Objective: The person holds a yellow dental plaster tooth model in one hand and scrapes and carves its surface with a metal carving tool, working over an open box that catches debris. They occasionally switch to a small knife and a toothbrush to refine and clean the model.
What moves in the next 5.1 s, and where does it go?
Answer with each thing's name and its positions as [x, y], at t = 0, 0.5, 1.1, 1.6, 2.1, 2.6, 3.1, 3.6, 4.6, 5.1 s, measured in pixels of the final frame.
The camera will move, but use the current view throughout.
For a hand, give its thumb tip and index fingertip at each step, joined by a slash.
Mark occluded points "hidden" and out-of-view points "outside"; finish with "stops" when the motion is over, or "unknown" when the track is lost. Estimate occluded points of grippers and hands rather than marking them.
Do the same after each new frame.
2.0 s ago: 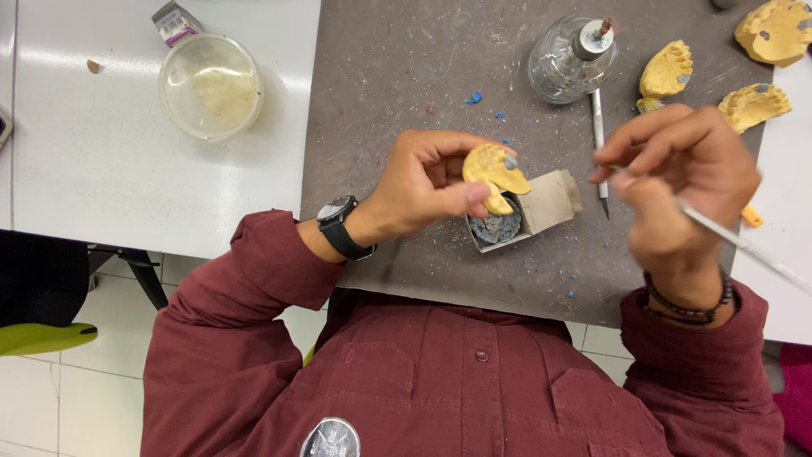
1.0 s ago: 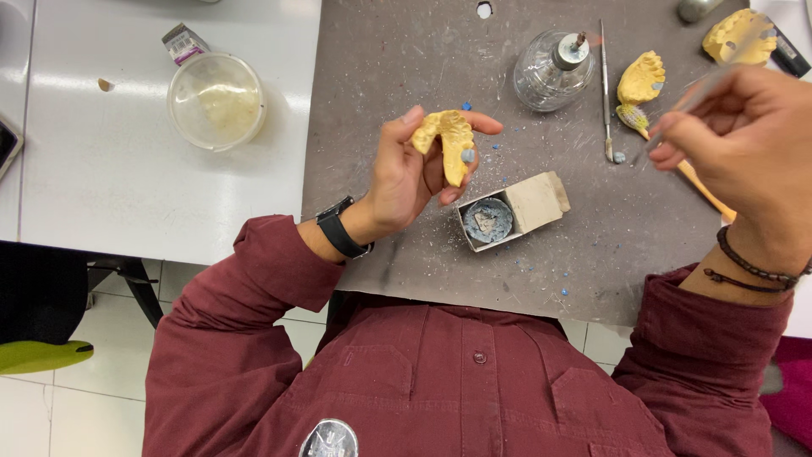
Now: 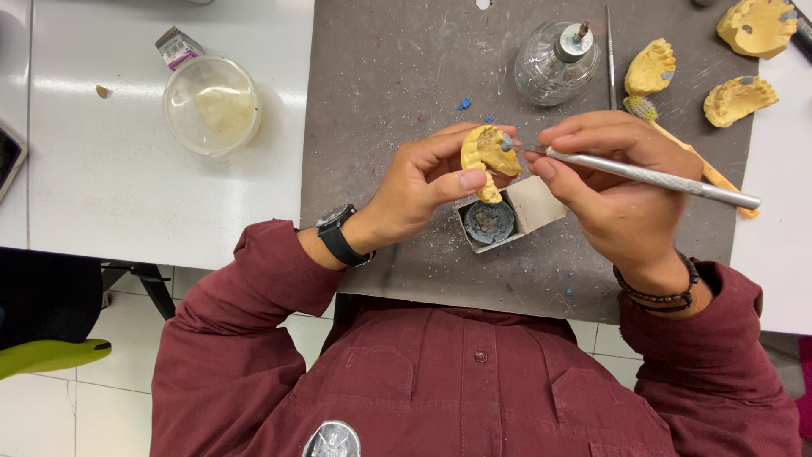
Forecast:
silver craft knife: [637, 174] [612, 212] [605, 213] [604, 213] [603, 214] [604, 215] [600, 217] stops
left hand: [481, 175]/[510, 135] [484, 188]/[512, 140] [485, 192]/[509, 135] [484, 191]/[510, 133] [484, 190]/[510, 135] [483, 186]/[510, 136] [481, 186]/[510, 138] [482, 185]/[509, 139] [477, 178]/[506, 148] [469, 174]/[501, 161]
right hand: [544, 161]/[563, 146] [525, 171]/[549, 174] [520, 172]/[543, 172] [521, 171]/[542, 173] [517, 173]/[540, 174] [517, 175]/[540, 175] [514, 177]/[538, 175] [517, 175]/[536, 171] [512, 181]/[536, 179] [508, 184]/[532, 182]

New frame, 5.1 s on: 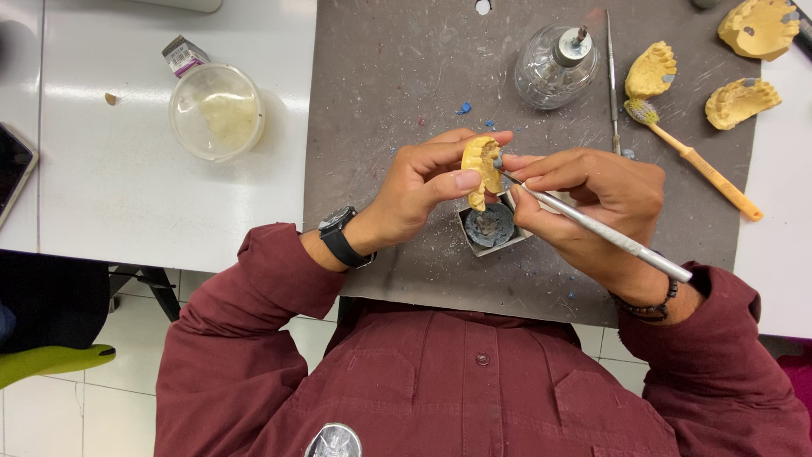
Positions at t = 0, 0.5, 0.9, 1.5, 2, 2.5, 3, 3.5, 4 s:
yellow dental plaster model: [482, 168] [480, 167] [477, 167] [478, 168] [472, 163] [475, 164] [474, 185] [473, 156] [479, 160]
silver craft knife: [596, 225] [594, 225] [598, 227] [591, 228] [595, 228] [597, 231] [646, 214] [618, 216] [588, 223]
left hand: [469, 178]/[501, 165] [466, 172]/[494, 181] [461, 164]/[501, 147] [463, 162]/[502, 150] [447, 146]/[500, 144] [457, 152]/[499, 151] [446, 163]/[511, 167] [444, 125]/[504, 141] [460, 140]/[500, 147]
right hand: [507, 188]/[532, 185] [508, 189]/[532, 187] [509, 190]/[533, 190] [507, 191]/[529, 189] [504, 201]/[528, 193] [507, 201]/[529, 198] [561, 167]/[585, 162] [529, 180]/[552, 178] [509, 187]/[523, 181]

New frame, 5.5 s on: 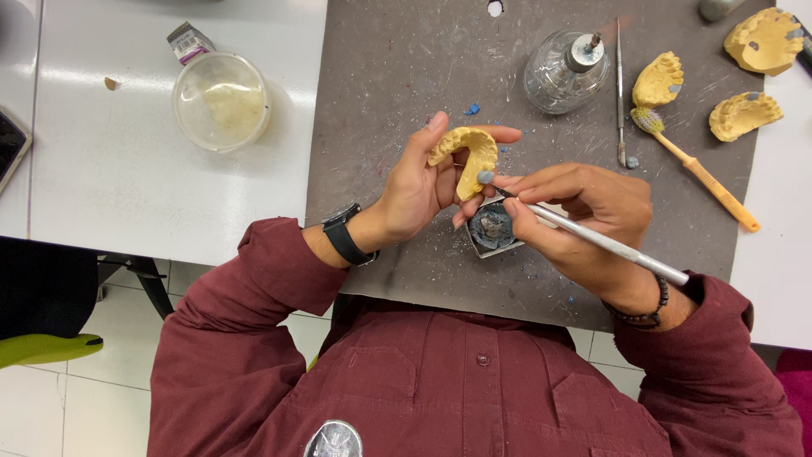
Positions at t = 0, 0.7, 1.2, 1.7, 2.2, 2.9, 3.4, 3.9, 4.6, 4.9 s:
yellow dental plaster model: [472, 152] [486, 160] [485, 163] [485, 162] [484, 161] [484, 161] [478, 160] [491, 153] [500, 145] [504, 152]
silver craft knife: [589, 234] [583, 235] [581, 235] [572, 236] [569, 240] [565, 241] [589, 241] [588, 225] [612, 217] [626, 214]
left hand: [435, 111]/[517, 138] [456, 140]/[497, 143] [464, 146]/[499, 142] [462, 145]/[499, 142] [458, 143]/[499, 141] [460, 145]/[499, 141] [442, 120]/[505, 145] [465, 131]/[512, 114] [488, 163]/[505, 104] [502, 201]/[501, 120]
right hand: [510, 201]/[528, 197] [509, 194]/[523, 188] [506, 194]/[524, 189] [502, 195]/[518, 189] [499, 196]/[517, 192] [497, 198]/[516, 190] [516, 197]/[538, 191] [514, 191]/[528, 182] [534, 179]/[545, 171] [550, 171]/[565, 170]

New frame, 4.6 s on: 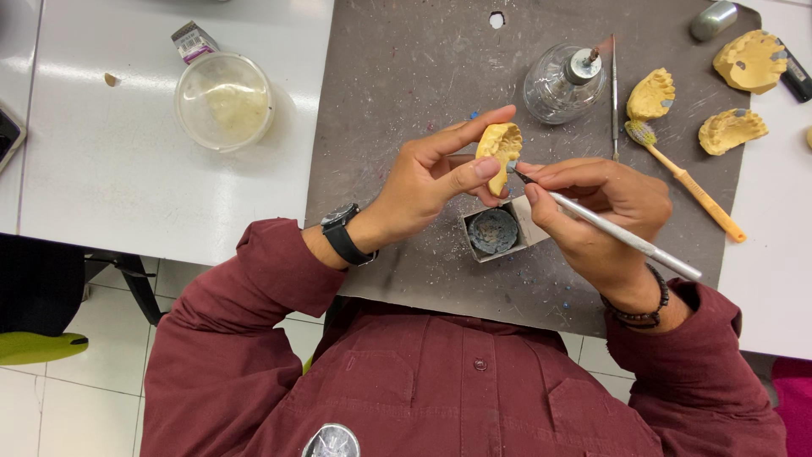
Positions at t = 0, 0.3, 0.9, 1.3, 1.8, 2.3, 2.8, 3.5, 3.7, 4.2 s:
yellow dental plaster model: [500, 152] [504, 159] [504, 169] [504, 168] [503, 168] [504, 168] [504, 168] [502, 157] [494, 161] [492, 157]
silver craft knife: [608, 225] [621, 221] [610, 220] [605, 222] [604, 221] [603, 222] [604, 222] [624, 216] [643, 202] [649, 202]
left hand: [488, 169]/[505, 113] [501, 207]/[502, 128] [503, 216]/[507, 144] [503, 214]/[506, 144] [504, 214]/[505, 145] [504, 213]/[506, 146] [504, 213]/[506, 146] [499, 198]/[504, 124] [499, 207]/[503, 136] [484, 162]/[504, 117]
right hand: [532, 186]/[544, 179] [548, 178]/[563, 178] [533, 177]/[548, 176] [531, 176]/[549, 174] [531, 174]/[550, 174] [530, 174]/[549, 177] [530, 176]/[548, 177] [547, 176]/[563, 172] [568, 159]/[581, 164] [574, 163]/[587, 166]

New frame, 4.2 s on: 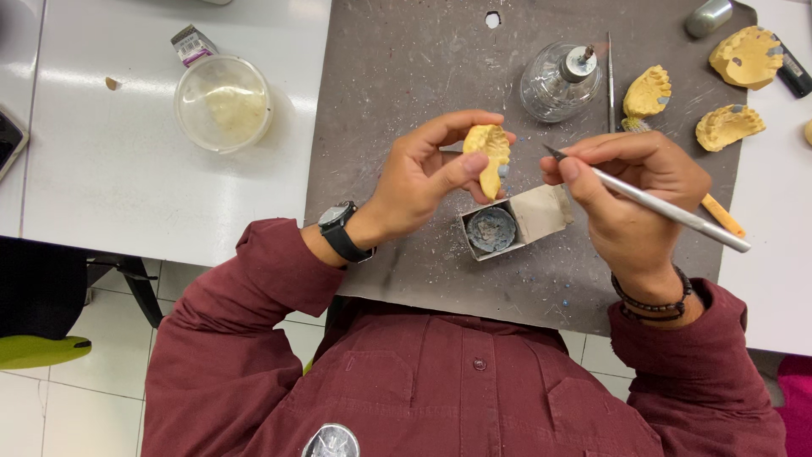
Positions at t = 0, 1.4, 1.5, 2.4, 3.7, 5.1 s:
silver craft knife: [646, 198] [599, 219] [597, 219] [593, 223] [608, 223] [596, 221]
left hand: [481, 160]/[500, 115] [495, 197]/[504, 117] [497, 197]/[504, 118] [496, 195]/[503, 124] [492, 185]/[503, 112] [490, 185]/[501, 122]
right hand: [571, 160]/[584, 163] [526, 175]/[541, 174] [525, 177]/[539, 173] [523, 178]/[539, 177] [532, 177]/[545, 180] [523, 178]/[536, 173]

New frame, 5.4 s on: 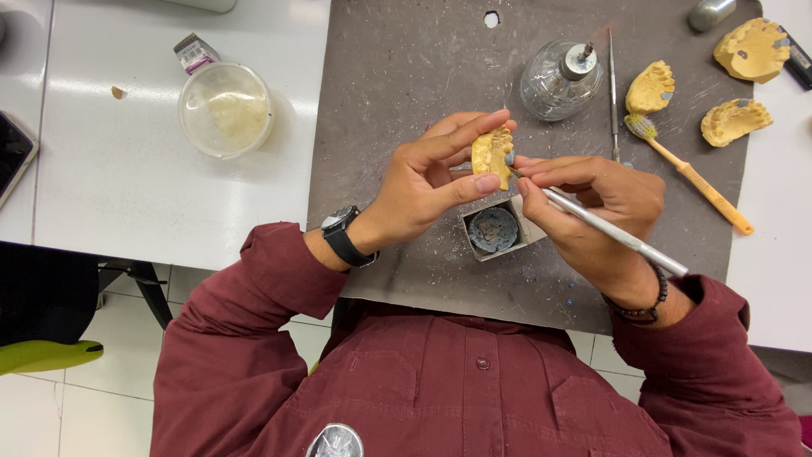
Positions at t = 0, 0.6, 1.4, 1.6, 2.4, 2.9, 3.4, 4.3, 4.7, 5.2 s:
yellow dental plaster model: [492, 155] [499, 206] [490, 157] [491, 157] [484, 148] [473, 159] [498, 154] stops
silver craft knife: [598, 220] [631, 196] [598, 219] [594, 222] [647, 205] [581, 195] [567, 189] stops
left hand: [490, 186]/[500, 121] [511, 237]/[537, 158] [493, 187]/[499, 120] [492, 186]/[499, 120] [493, 198]/[497, 122] [502, 209]/[476, 134] [488, 173]/[507, 120] [483, 163]/[503, 130] stops
right hand: [521, 182]/[534, 177] [561, 164]/[572, 167] [521, 181]/[534, 175] [517, 182]/[530, 177] [577, 162]/[600, 155] [506, 181]/[518, 159] [531, 160]/[553, 147] [525, 164]/[549, 145] stops

